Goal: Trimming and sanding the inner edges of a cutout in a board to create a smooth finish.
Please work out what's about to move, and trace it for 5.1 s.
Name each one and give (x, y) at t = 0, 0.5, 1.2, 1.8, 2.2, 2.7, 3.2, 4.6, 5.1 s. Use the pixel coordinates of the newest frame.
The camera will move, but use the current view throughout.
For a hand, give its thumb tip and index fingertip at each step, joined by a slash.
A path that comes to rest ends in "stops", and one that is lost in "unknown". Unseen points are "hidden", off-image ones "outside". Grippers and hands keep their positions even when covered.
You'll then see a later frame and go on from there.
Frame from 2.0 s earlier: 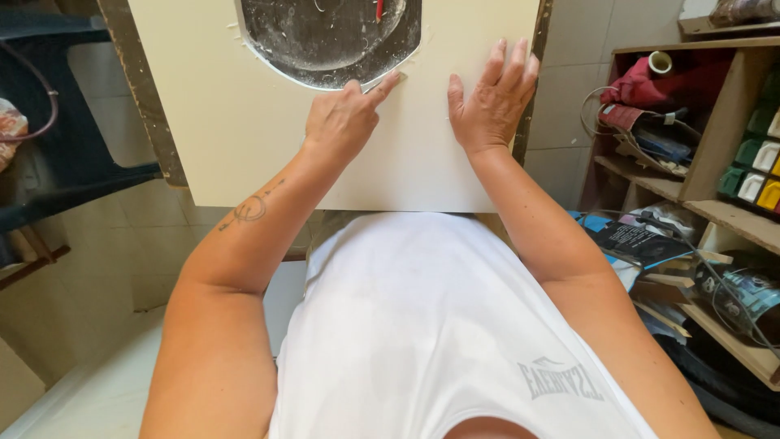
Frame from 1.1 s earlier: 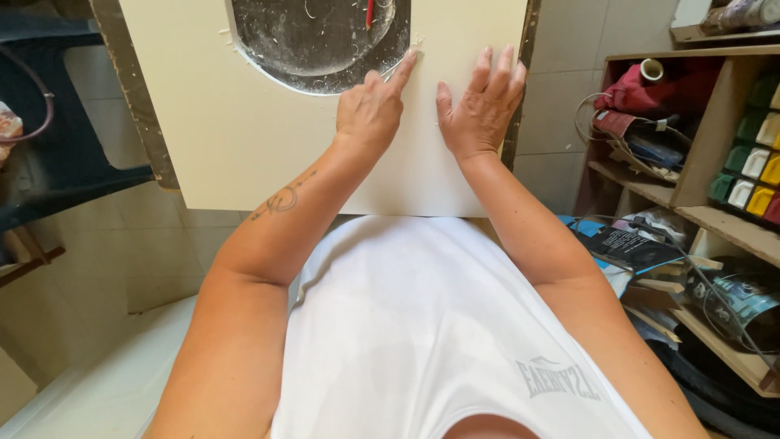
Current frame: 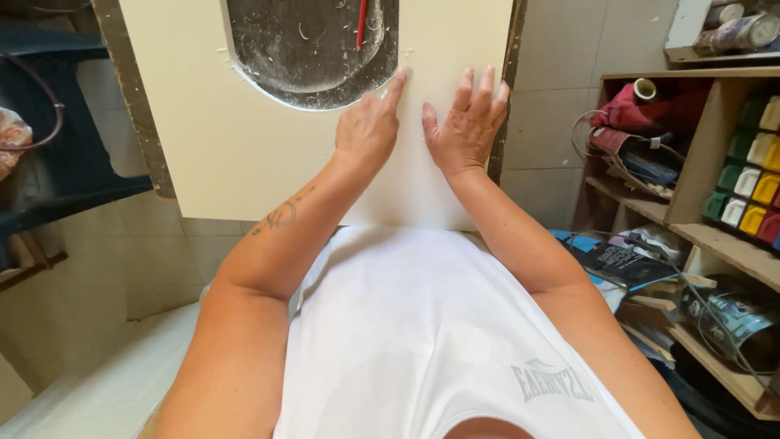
utility knife with gray and black handle: (378, 100) (371, 60) (325, 141) (315, 129) (317, 128) (340, 116) (351, 115) (376, 94) (376, 89)
left hand: (381, 109)/(400, 64) (375, 81)/(389, 25) (332, 154)/(346, 122) (331, 131)/(359, 110) (335, 129)/(363, 107) (359, 117)/(387, 91) (367, 120)/(392, 87) (383, 102)/(401, 63) (379, 96)/(395, 55)
right hand: (427, 102)/(469, 69) (418, 97)/(467, 56) (393, 124)/(405, 78) (403, 111)/(413, 67) (403, 112)/(412, 68) (402, 111)/(413, 68) (401, 111)/(412, 68) (412, 81)/(437, 29) (413, 81)/(437, 29)

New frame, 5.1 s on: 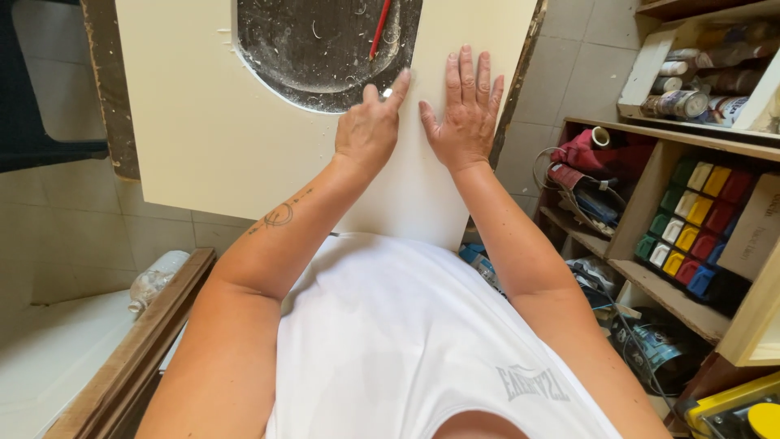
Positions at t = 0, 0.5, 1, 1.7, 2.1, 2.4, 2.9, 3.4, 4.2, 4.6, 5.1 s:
utility knife with gray and black handle: (381, 101) outside outside outside outside outside (357, 12) (352, 57) (350, 64) (302, 63) (275, 145)
red pencil: (381, 24) (381, 24) (381, 24) (381, 24) (381, 24) (381, 24) (393, 33) (404, 42) (399, 47) (376, 69) (376, 69)
left hand: (384, 109)/(406, 71) outside outside outside outside outside (391, 15)/(400, 13) (392, 56)/(395, 55) (393, 70)/(392, 69) (313, 52)/(303, 59) (292, 150)/(292, 108)
right hand: (421, 99)/(452, 56) (453, 7)/outside outside (403, 9)/outside (400, 17)/outside (396, 32)/outside (393, 73)/(431, 5) (390, 111)/(423, 49) (387, 124)/(420, 66) (338, 194)/(337, 140) (363, 148)/(380, 102)

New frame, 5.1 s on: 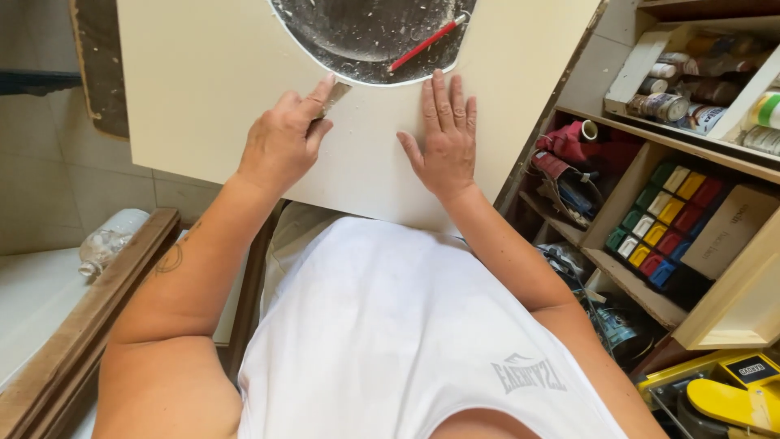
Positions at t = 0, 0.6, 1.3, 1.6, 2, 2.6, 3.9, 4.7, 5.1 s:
utility knife with gray and black handle: (307, 118) (229, 129) (182, 113) (189, 66) (173, 38) (235, 40) (246, 37) (198, 22) (188, 37)
left hand: (324, 125)/(331, 79) (238, 131)/(226, 127) (195, 117)/(190, 97) (207, 64)/(201, 37) (194, 50)/outside (246, 54)/(256, 7) (250, 53)/(263, 1) (220, 39)/outside (207, 34)/outside
right hand: (397, 130)/(427, 83) (296, 164)/(303, 110) (312, 113)/(348, 80) (284, 101)/(306, 52) (232, 116)/(225, 35) (254, 104)/(268, 46) (260, 102)/(269, 47) (236, 83)/(254, 13) (216, 14)/outside

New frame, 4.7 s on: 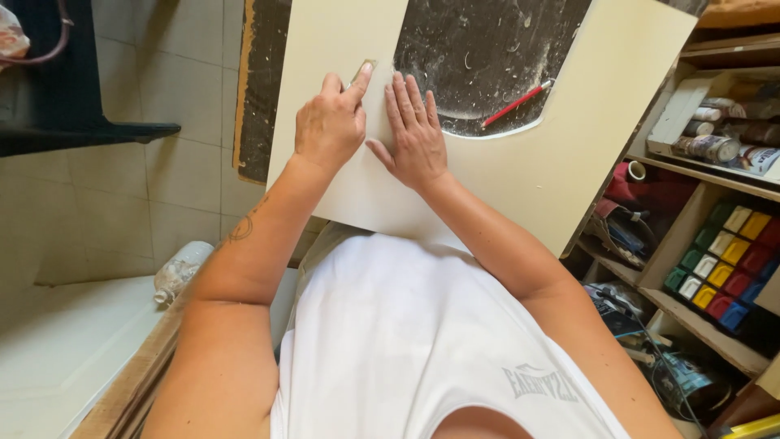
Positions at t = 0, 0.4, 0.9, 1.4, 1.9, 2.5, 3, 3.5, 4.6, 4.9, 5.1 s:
utility knife with gray and black handle: (344, 96) (335, 107) (369, 35) outside outside outside outside outside (380, 22) (342, 83) (316, 99)
left hand: (357, 108)/(368, 67) (350, 105)/(350, 70) (380, 37)/(397, 0) outside outside outside outside outside (390, 27)/outside (357, 82)/(373, 55) (333, 98)/(348, 68)
right hand: (364, 140)/(386, 88) (350, 88)/(386, 23) (356, 126)/(376, 71) (356, 126)/(377, 70) (358, 123)/(379, 68) (357, 124)/(378, 70) (358, 124)/(379, 69) (358, 124)/(380, 69) (358, 124)/(379, 72) (376, 119)/(397, 76) (394, 118)/(406, 86)

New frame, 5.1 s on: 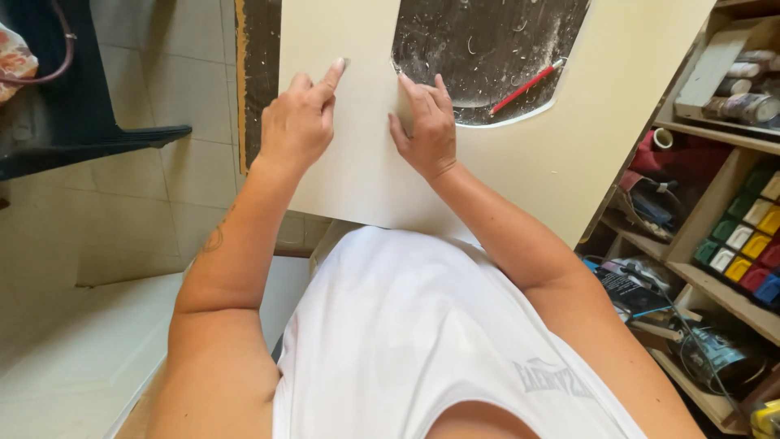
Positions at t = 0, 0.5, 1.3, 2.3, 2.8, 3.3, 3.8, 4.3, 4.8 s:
utility knife with gray and black handle: (312, 100) (350, 132) (382, 136) (389, 126) (395, 125) stops
left hand: (329, 98)/(342, 64) (365, 136)/(379, 105) (395, 140)/(417, 111) (405, 137)/(452, 129) (412, 135)/(456, 129) (416, 137)/(461, 132) stops
right hand: (393, 113)/(403, 79) (429, 133)/(443, 109) (460, 151)/(471, 132) (539, 150)/(570, 124) stops

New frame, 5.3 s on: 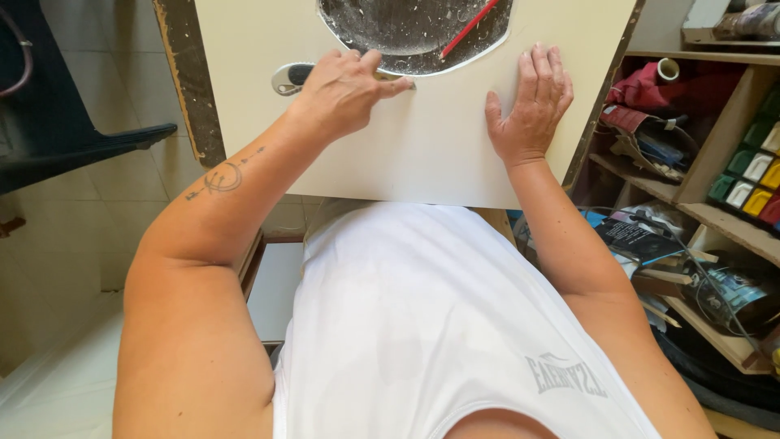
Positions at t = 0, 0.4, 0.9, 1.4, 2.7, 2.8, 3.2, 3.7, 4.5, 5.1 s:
utility knife with gray and black handle: (340, 79) (356, 75) (381, 74) (384, 87) (416, 91) (413, 96) (423, 91) (439, 82) (439, 82) (429, 85)
left hand: (364, 92)/(409, 85) (380, 90)/(424, 82) (406, 87)/(448, 78) (404, 96)/(449, 75) (439, 93)/(479, 67) (438, 95)/(478, 69) (450, 90)/(483, 63) (465, 85)/(496, 55) (460, 90)/(495, 57) (448, 91)/(483, 61)

